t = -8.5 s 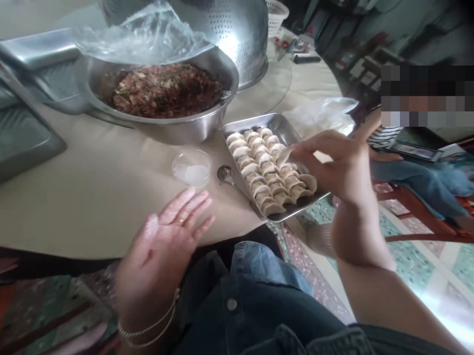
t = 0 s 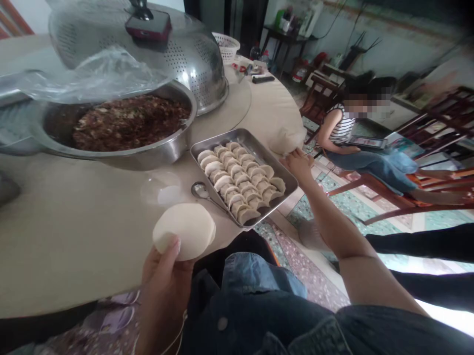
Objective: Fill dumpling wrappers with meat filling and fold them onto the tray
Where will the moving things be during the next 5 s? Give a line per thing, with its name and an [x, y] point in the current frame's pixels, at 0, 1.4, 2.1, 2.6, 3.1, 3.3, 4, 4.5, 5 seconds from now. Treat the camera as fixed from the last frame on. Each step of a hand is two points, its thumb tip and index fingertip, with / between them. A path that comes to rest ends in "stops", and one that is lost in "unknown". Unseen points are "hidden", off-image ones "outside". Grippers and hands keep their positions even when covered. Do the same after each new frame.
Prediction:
stack of round dumpling wrappers: [184, 231] [179, 239] [157, 259] [149, 255] [160, 256] [155, 261] [134, 271] stops
single dumpling wrapper: hidden hidden hidden hidden hidden hidden [150, 298] [148, 279] [131, 299]
left hand: [182, 233]/[183, 222] [177, 241]/[175, 222] [169, 272]/[165, 249] [161, 261]/[158, 236] [166, 250]/[166, 235] [158, 256]/[159, 245] [144, 297]/[158, 275] [114, 281]/[138, 253] [104, 305]/[91, 278]

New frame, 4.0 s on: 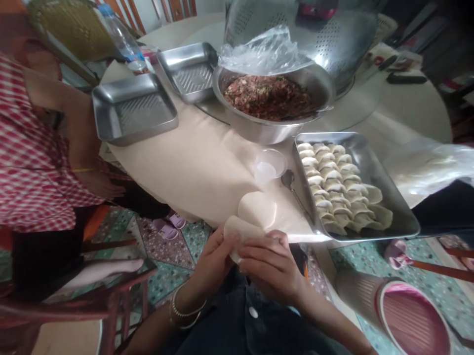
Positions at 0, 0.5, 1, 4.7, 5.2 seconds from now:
single dumpling wrapper: [241, 236] [244, 221] [247, 229] [248, 211] [248, 211]
left hand: [240, 232]/[244, 223] [226, 209]/[242, 200] [226, 220]/[234, 198] [229, 196]/[250, 180] [232, 198]/[254, 189]
right hand: [248, 268]/[243, 267] [312, 209]/[310, 194] unknown

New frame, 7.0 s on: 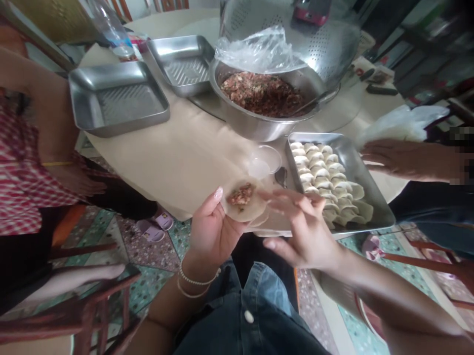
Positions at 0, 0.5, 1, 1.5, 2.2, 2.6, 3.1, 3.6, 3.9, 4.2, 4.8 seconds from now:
single dumpling wrapper: [244, 198] [235, 200] [250, 207] [234, 217] [252, 206] [248, 204] [247, 208] [244, 214] [255, 218] stops
left hand: [222, 189]/[239, 171] [213, 191]/[228, 174] [226, 189]/[250, 176] [215, 203]/[237, 199] [226, 190]/[257, 194] [219, 190]/[253, 188] [215, 191]/[253, 186] [212, 192]/[257, 195] [228, 197]/[266, 195] [237, 206]/[268, 198] [235, 202]/[265, 192]
right hand: [261, 248]/[261, 209] [258, 182]/[257, 162] [264, 225]/[252, 187] [260, 174]/[259, 162] [256, 277]/[244, 220] [245, 281]/[234, 231] [262, 281]/[259, 259] [286, 258]/[280, 224] [266, 236]/[265, 244] [270, 229]/[265, 228] [269, 219]/[265, 218]

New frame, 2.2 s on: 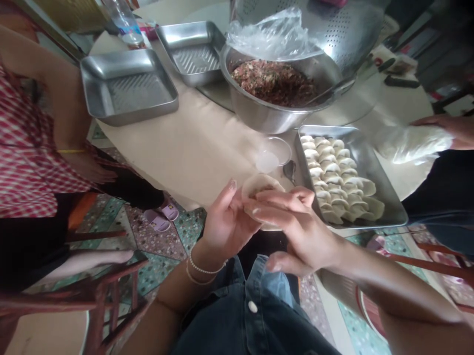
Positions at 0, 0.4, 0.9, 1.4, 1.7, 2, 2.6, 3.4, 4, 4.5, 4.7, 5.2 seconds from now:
single dumpling wrapper: [261, 195] [257, 193] [256, 197] [254, 202] [265, 208] [267, 209] [267, 210] [266, 209] [265, 201] [268, 202] [268, 205] [271, 205]
left hand: [236, 179]/[268, 183] [228, 179]/[264, 177] [224, 179]/[263, 176] [222, 180]/[268, 183] [238, 185]/[277, 184] [248, 194]/[279, 188] [244, 190]/[275, 182] [246, 200]/[275, 181] [269, 225]/[253, 177] [277, 228]/[270, 182] [276, 224]/[272, 183] [277, 218]/[283, 201]
right hand: [266, 262]/[254, 208] [254, 266]/[244, 218] [270, 267]/[267, 247] [295, 246]/[292, 212] [274, 226]/[274, 233] [279, 218]/[275, 217] [278, 209]/[275, 207] [273, 208]/[274, 201] [267, 208]/[263, 202] [266, 210]/[266, 197] [270, 215]/[265, 210] [262, 233]/[260, 204]

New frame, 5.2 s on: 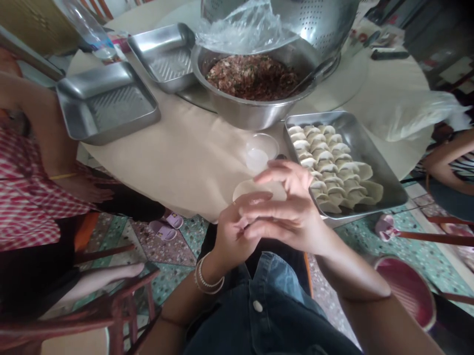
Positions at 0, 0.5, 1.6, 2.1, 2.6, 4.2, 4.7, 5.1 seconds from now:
single dumpling wrapper: [259, 207] [261, 208] [260, 211] [269, 216] [262, 216] [355, 148] stops
left hand: [268, 219]/[272, 201] [258, 208]/[261, 203] [261, 206]/[268, 213] [250, 202]/[265, 189] [254, 202]/[273, 194] unknown
right hand: [252, 238]/[247, 208] [259, 274]/[269, 194] [256, 264]/[274, 198] [277, 212]/[270, 209] [273, 223]/[274, 212] [356, 141]/[356, 143] [367, 134]/[361, 142] [258, 196]/[257, 176]

